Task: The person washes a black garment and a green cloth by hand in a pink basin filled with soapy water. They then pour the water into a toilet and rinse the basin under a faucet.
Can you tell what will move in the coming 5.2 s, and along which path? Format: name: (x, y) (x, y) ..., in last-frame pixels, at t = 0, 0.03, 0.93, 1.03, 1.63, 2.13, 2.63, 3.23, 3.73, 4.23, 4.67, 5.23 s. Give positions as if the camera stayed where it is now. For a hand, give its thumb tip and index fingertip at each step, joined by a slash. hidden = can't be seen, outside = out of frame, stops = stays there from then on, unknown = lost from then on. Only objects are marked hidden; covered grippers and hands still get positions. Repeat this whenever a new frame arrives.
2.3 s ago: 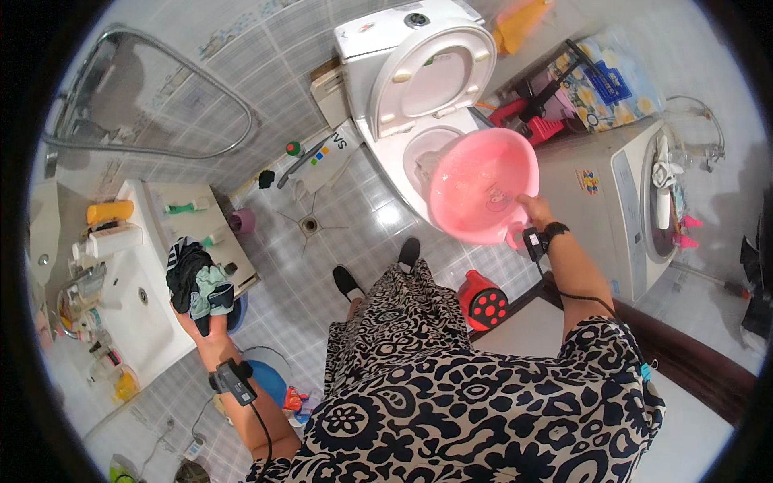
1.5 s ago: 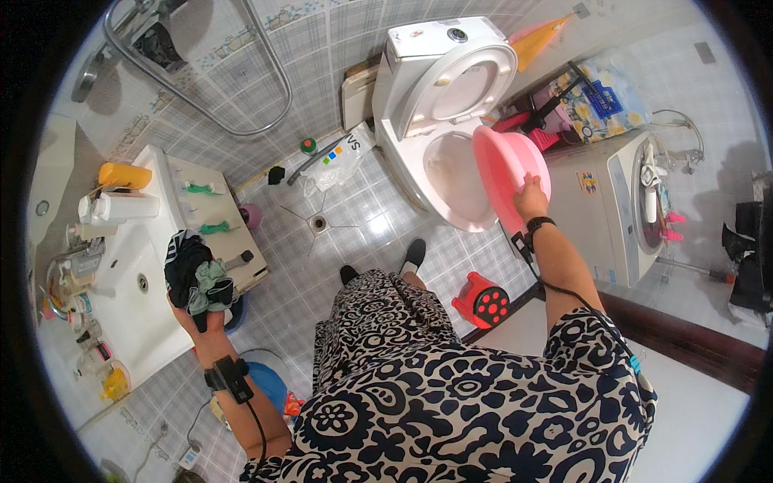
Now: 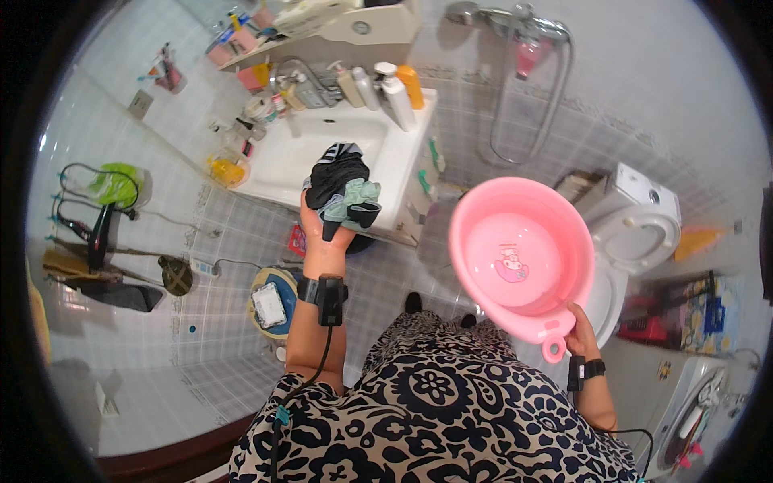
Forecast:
pink plastic basin: (522, 257) (511, 250) (323, 159) (324, 156) (333, 164) (320, 150) stops
bundle of black and green clothes: (342, 188) (327, 189) (217, 180) (219, 178) (261, 169) (294, 150) (298, 162) (320, 150) (333, 160) (306, 156) (313, 156) (307, 145)
chrome faucet handle: (335, 93) (335, 93) (335, 93) (335, 93) (335, 93) (335, 93) (335, 93) (353, 99) (327, 88) (308, 83) stops
left hand: (323, 175)/(345, 160) (308, 176)/(329, 160) (204, 180)/(214, 169) (204, 181)/(216, 164) (244, 168)/(258, 162) (290, 144)/(305, 144) (294, 150)/(307, 152) (320, 136)/(328, 137) (333, 149)/(336, 150) (306, 147)/(300, 143) (295, 135)/(297, 136) (298, 133)/(301, 130)
right hand: (572, 303)/(563, 301) (567, 296)/(557, 293) (354, 161)/(354, 164) (354, 156)/(355, 161) (360, 162)/(376, 169) (301, 157)/(317, 130) (308, 134)/(321, 123) (360, 94)/(372, 95) (344, 98)/(355, 98) (317, 137)/(307, 143) (322, 142)/(312, 151) (315, 147)/(317, 152)

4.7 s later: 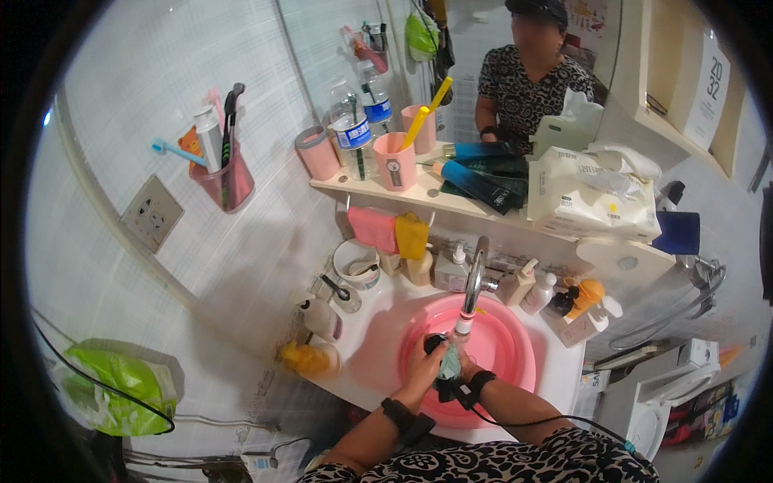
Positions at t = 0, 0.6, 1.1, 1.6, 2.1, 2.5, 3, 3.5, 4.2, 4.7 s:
bundle of black and green clothes: (446, 365) (430, 346) (456, 352) (445, 357) (430, 361) (459, 362) (444, 354) (427, 361) (438, 358) (452, 355)
left hand: (438, 344)/(430, 340) (412, 323)/(420, 322) (424, 347)/(437, 344) (433, 336)/(451, 338) (419, 338)/(435, 339) (447, 330)/(450, 331) (421, 341)/(435, 341) (424, 340)/(438, 336) (429, 342)/(446, 341) (416, 322)/(433, 323)
right hand: (441, 337)/(425, 346) (450, 355)/(440, 352) (466, 352)/(463, 333) (446, 339)/(449, 324) (418, 351)/(427, 344) (469, 338)/(449, 344) (452, 345)/(448, 340) (419, 346)/(426, 342) (423, 355)/(426, 351) (479, 332)/(464, 341)

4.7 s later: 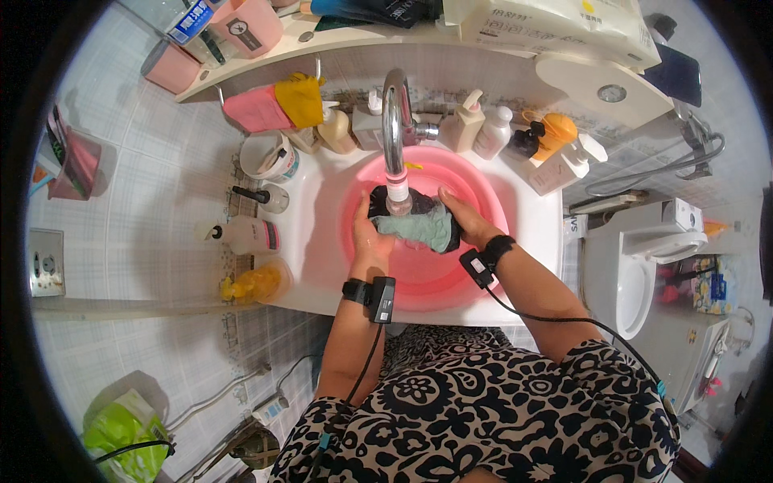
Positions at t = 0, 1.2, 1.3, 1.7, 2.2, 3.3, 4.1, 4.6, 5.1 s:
bundle of black and green clothes: (414, 221) (399, 230) (400, 225) (409, 228) (401, 222) (404, 228) (392, 230) (412, 223) (379, 235)
left hand: (361, 192)/(383, 188) (377, 213)/(398, 206) (373, 212)/(394, 205) (373, 216)/(394, 209) (365, 201)/(386, 194) (373, 228)/(390, 222) (371, 217)/(387, 209) (358, 204)/(385, 200) (373, 222)/(388, 215)
right hand: (441, 188)/(426, 201) (405, 222)/(392, 200) (407, 218)/(396, 195) (371, 244)/(375, 233) (413, 186)/(407, 192) (380, 249)/(377, 241) (372, 252)/(375, 233) (428, 196)/(415, 190) (389, 240)/(379, 228)

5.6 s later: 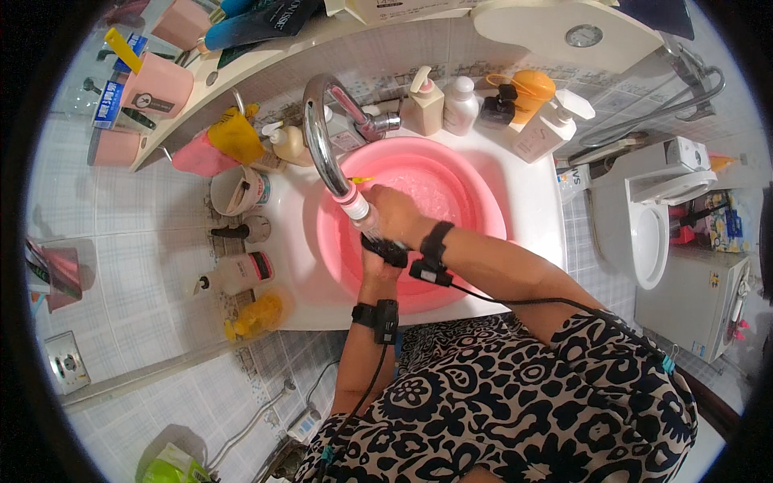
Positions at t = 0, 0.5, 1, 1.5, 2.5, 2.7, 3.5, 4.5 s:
bundle of black and green clothes: (384, 245) (389, 233) (383, 211) (392, 242) (357, 200) (333, 144) (349, 120) (325, 127)
left hand: (370, 220)/(383, 209) (372, 214)/(387, 209) (360, 223)/(371, 212) (342, 231)/(363, 219) (271, 186)/(296, 173) (245, 153)/(268, 132) (302, 166)/(328, 156) (397, 253)/(396, 226)
right hand: (356, 227)/(363, 214) (369, 196)/(373, 168) (365, 146)/(391, 117) (429, 195)/(421, 202) (400, 196)/(376, 158) (364, 126)/(345, 104) (401, 162)/(397, 104) (418, 288)/(418, 257)

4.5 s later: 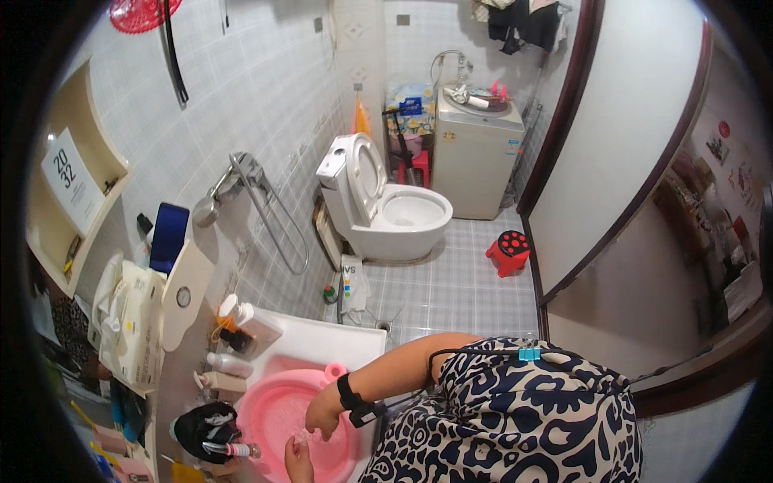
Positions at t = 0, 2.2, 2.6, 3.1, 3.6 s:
left hand: (306, 442)/(293, 433) (582, 253)/(589, 250) (618, 266)/(624, 266) (657, 261)/(657, 257) (686, 260)/(685, 259)
right hand: (329, 440)/(315, 430) (644, 272)/(644, 270) (666, 276)/(668, 268) (698, 284)/(703, 268) (718, 292)/(718, 286)

